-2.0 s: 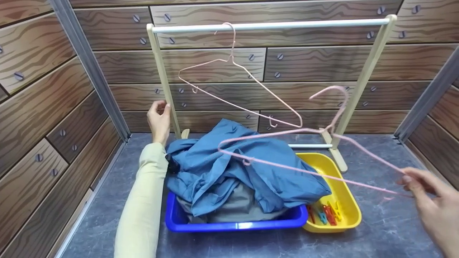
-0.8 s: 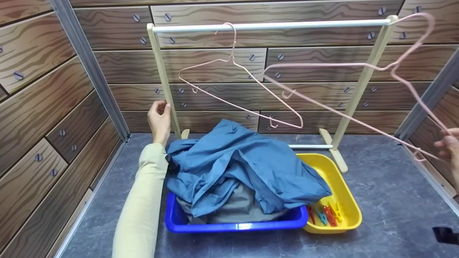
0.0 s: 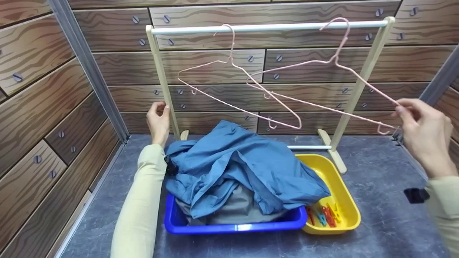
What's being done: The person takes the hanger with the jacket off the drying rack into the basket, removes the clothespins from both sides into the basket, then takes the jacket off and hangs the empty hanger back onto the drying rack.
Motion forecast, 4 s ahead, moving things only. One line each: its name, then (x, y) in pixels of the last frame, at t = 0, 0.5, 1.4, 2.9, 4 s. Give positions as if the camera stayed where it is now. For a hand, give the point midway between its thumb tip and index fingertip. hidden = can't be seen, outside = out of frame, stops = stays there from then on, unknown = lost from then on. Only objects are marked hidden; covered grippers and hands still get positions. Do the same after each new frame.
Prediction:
pink wire hanger: (328, 86) (320, 75) (307, 82) stops
left hand: (176, 110) (176, 110) (177, 111) (202, 136) (197, 172)
right hand: (398, 108) (384, 97) (363, 108) (331, 152) (300, 177)

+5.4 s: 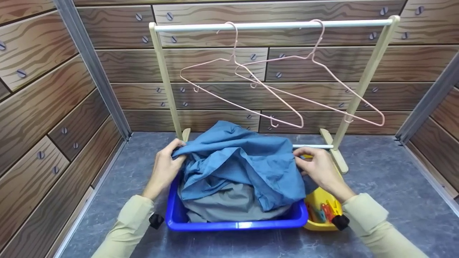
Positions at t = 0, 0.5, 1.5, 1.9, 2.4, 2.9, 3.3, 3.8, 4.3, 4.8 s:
left hand: (196, 153) (214, 177) (214, 177) (203, 159) (217, 152) (223, 150) (214, 150) (211, 148) (208, 144) (205, 143)
right hand: (296, 160) (283, 158) (285, 171) (303, 160) (297, 157) (295, 159) (294, 156) (298, 154) (303, 141) (293, 153)

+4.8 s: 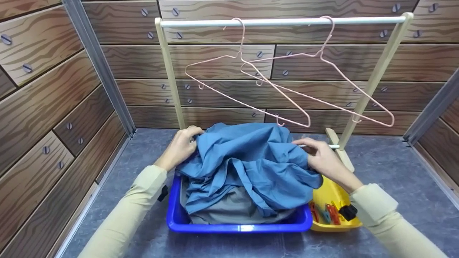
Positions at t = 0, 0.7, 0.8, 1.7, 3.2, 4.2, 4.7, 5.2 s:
left hand: (209, 141) (223, 158) (226, 161) (222, 180) (218, 148) (214, 151) (213, 141) (218, 148)
right hand: (299, 153) (293, 171) (292, 172) (285, 181) (303, 150) (293, 138) (284, 149) (277, 159)

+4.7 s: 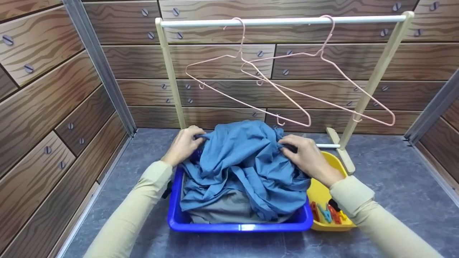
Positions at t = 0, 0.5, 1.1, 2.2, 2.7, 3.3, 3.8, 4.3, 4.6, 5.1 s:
left hand: (214, 141) (219, 147) (225, 178) (230, 182) (228, 189) (222, 146) (248, 136) (247, 143) (241, 149) (238, 146)
right hand: (284, 149) (277, 159) (275, 180) (273, 185) (274, 188) (282, 148) (271, 141) (268, 144) (268, 147) (271, 147)

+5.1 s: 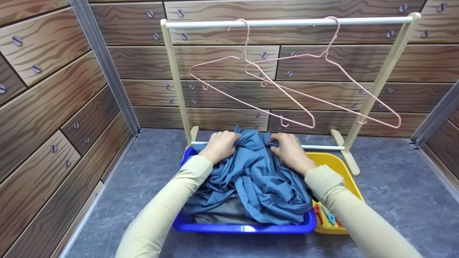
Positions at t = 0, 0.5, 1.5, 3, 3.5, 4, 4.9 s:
left hand: (241, 147) (242, 138) (242, 177) (243, 203) (240, 214) (243, 212) (241, 166)
right hand: (275, 148) (275, 146) (281, 176) (283, 202) (282, 208) (283, 207) (276, 164)

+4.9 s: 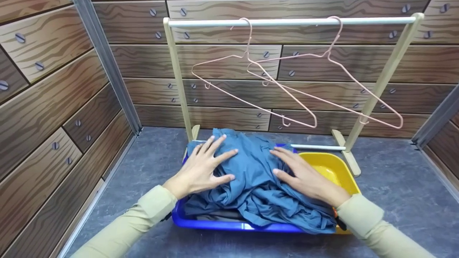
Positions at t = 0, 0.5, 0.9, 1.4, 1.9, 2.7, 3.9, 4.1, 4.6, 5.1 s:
left hand: (242, 165) (239, 180) (235, 188) (218, 156) (210, 144) (223, 149) (229, 152) (230, 153) (227, 154) (232, 168)
right hand: (278, 163) (266, 176) (266, 189) (276, 158) (270, 146) (265, 148) (270, 160) (267, 153) (263, 159) (272, 164)

